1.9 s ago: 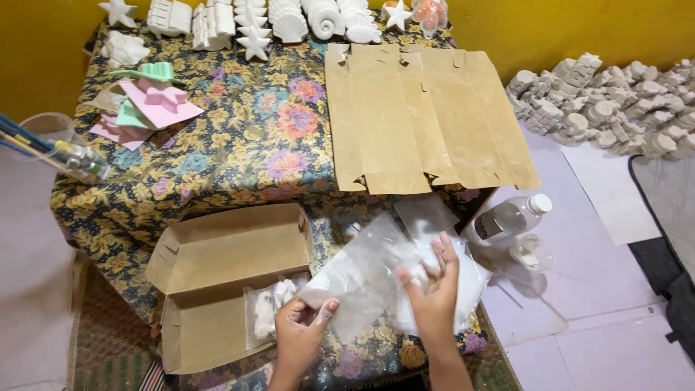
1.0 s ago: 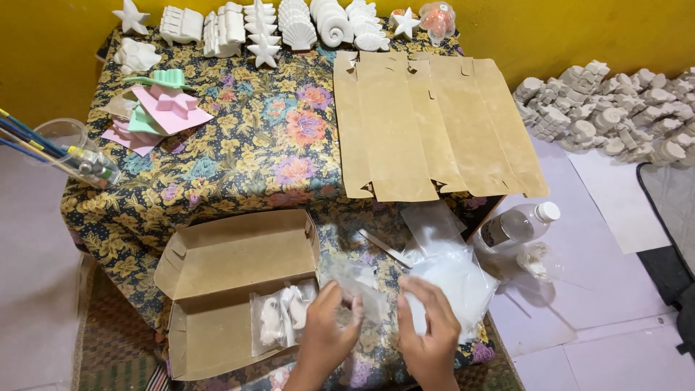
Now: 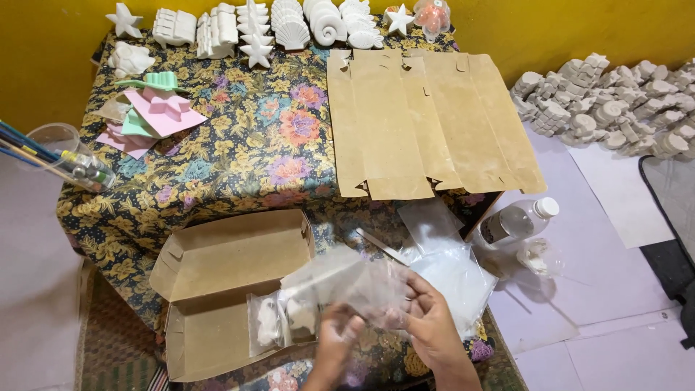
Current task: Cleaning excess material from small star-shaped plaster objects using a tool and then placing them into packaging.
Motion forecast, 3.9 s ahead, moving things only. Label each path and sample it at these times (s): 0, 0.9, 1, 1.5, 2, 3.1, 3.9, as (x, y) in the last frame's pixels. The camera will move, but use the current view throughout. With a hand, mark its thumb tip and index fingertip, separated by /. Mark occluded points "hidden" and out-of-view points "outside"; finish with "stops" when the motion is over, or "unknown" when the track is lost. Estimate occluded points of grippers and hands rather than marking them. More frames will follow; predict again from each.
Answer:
clear plastic bag: (347, 285) (286, 287) (286, 288) (305, 290) (327, 288) (352, 311) (363, 302)
blocky white plaster figure: (354, 291) (340, 313) (348, 313) (366, 304) (353, 292) (352, 311) (359, 296)
left hand: (363, 317)/(352, 306) (268, 290)/(258, 286) (269, 290)/(264, 284) (312, 299)/(300, 299) (340, 303)/(319, 281) (361, 314)/(361, 286) (323, 287)/(347, 278)
right hand: (387, 311)/(394, 267) (348, 319)/(350, 297) (357, 318)/(359, 302) (376, 299)/(375, 283) (371, 299)/(371, 288) (349, 340)/(341, 302) (359, 300)/(357, 300)

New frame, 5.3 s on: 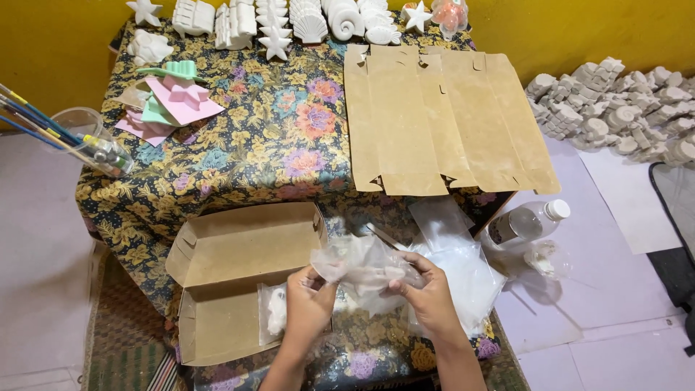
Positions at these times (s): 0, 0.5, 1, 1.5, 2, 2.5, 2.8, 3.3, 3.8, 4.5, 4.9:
clear plastic bag: (364, 269) (360, 256) (353, 278) (361, 254) (311, 266) (327, 272) (332, 277) (329, 278) (328, 268) (375, 268) (377, 274)
blocky white plaster figure: (369, 279) (369, 278) (368, 285) (368, 279) (351, 265) (358, 277) (357, 288) (360, 288) (361, 281) (372, 280) hidden
left hand: (343, 273)/(347, 271) (347, 262)/(345, 262) (338, 280)/(347, 272) (341, 274)/(347, 269) (344, 275)/(351, 264) (338, 268)/(344, 261) (348, 279)/(351, 268) (355, 282)/(353, 276) (357, 288)/(350, 272) (350, 277)/(351, 250) (342, 284)/(350, 282)
right hand: (389, 285)/(393, 260) (380, 289)/(377, 269) (383, 293)/(372, 280) (385, 279)/(379, 261) (353, 302)/(359, 278) (385, 272)/(387, 278) (373, 280)/(376, 259) (377, 280)/(366, 266) (378, 276)/(376, 255) (388, 275)/(389, 270) (392, 280)/(387, 276)

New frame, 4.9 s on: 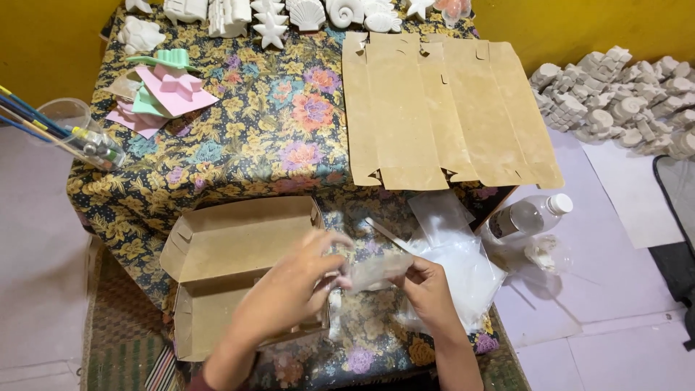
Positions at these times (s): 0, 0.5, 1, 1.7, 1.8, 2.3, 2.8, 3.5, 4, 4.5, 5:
clear plastic bag: (375, 272) (367, 270) (366, 256) (364, 247) (365, 246) (365, 269) (374, 268) (380, 273) (382, 273) (380, 270) (377, 277)
left hand: (339, 283)/(347, 281) (344, 269)/(354, 262) (341, 250)/(342, 242) (346, 269)/(342, 237) (343, 267)/(343, 243) (353, 278)/(355, 260) (365, 278)/(363, 252) (360, 283)/(366, 256) (356, 290)/(371, 270) (357, 271)/(351, 242) (360, 289)/(364, 278)
right hand: (391, 278)/(386, 273) (392, 269)/(390, 267) (377, 267)/(373, 250) (387, 267)/(391, 241) (385, 270)/(385, 246) (392, 272)/(379, 256) (391, 267)/(393, 251) (376, 279)/(372, 257) (378, 273)/(379, 269) (395, 262)/(397, 243) (388, 280)/(385, 265)

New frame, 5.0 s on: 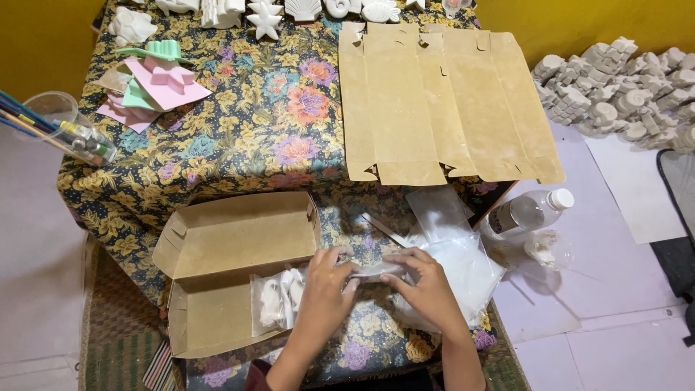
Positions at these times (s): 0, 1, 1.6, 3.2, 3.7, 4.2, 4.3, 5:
clear plastic bag: (375, 272) (318, 293) (230, 295) (234, 325) stops
blocky white plaster figure: hidden (317, 297) (230, 298) (236, 326) stops
white plaster star: (265, 23) (265, 23) (265, 23) (257, 11) (255, 10) (347, 240) (362, 264) (350, 246)
left hand: (357, 283)/(361, 272) (306, 296)/(315, 291) (217, 299)/(227, 299) unknown
right hand: (385, 275)/(382, 259) (335, 272)/(338, 258) (258, 280)/(252, 283) (261, 37)/outside (268, 41)/(262, 21) (348, 254)/(351, 222) (359, 282)/(369, 253) (376, 247)/(388, 246)

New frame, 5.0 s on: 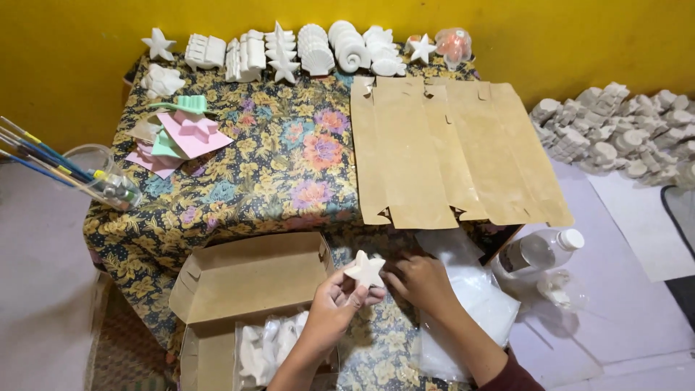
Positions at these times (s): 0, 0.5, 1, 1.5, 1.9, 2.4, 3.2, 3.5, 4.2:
white plaster star: (366, 272) (345, 260) (362, 270) (367, 275) stops
thin metal scraping tool: hidden (411, 257) (382, 282) (391, 274) (383, 285) (389, 274) (389, 275) (384, 286) (389, 275)
left hand: (368, 286)/(365, 261) (336, 267)/(339, 241) (347, 277)/(355, 257) (354, 279)/(361, 261) (352, 278)/(361, 260) (356, 277)/(362, 259) (352, 276)/(363, 260) (350, 281)/(365, 258) (359, 282)/(365, 261)
right hand: (388, 275)/(399, 274) (409, 265)/(408, 256) (388, 290)/(389, 282) (398, 288)/(399, 285) (389, 291)/(390, 286) (394, 286)/(394, 280) (396, 285)/(395, 276) (386, 293)/(388, 288) (395, 287)/(396, 290)

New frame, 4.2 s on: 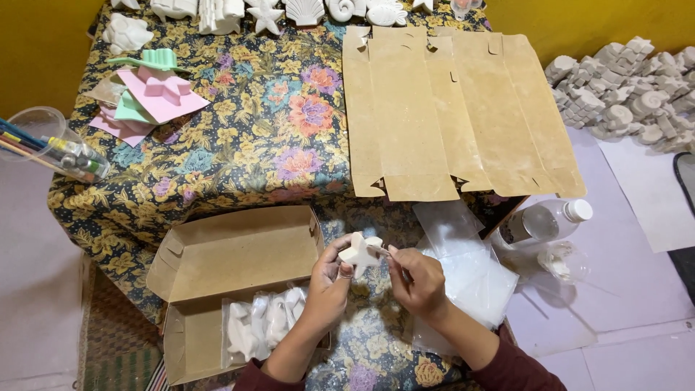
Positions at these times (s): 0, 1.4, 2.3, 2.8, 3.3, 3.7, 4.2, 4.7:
thin metal scraping tool: (383, 252) (378, 265) (373, 272) (375, 268) (376, 264) (386, 256) stops
left hand: (350, 262)/(358, 238) (352, 259)/(353, 239) (350, 256)/(350, 236) (351, 257)/(351, 237) (346, 256)/(348, 235) (344, 255)/(358, 240) (350, 258)/(366, 248) (349, 258)/(364, 251)
right hand: (390, 265)/(390, 268) (378, 276)/(376, 271) (375, 279)/(375, 277) (377, 276)/(375, 272) (384, 272)/(384, 269) (391, 264)/(393, 262) (399, 258)/(402, 263) (392, 261)/(394, 262)

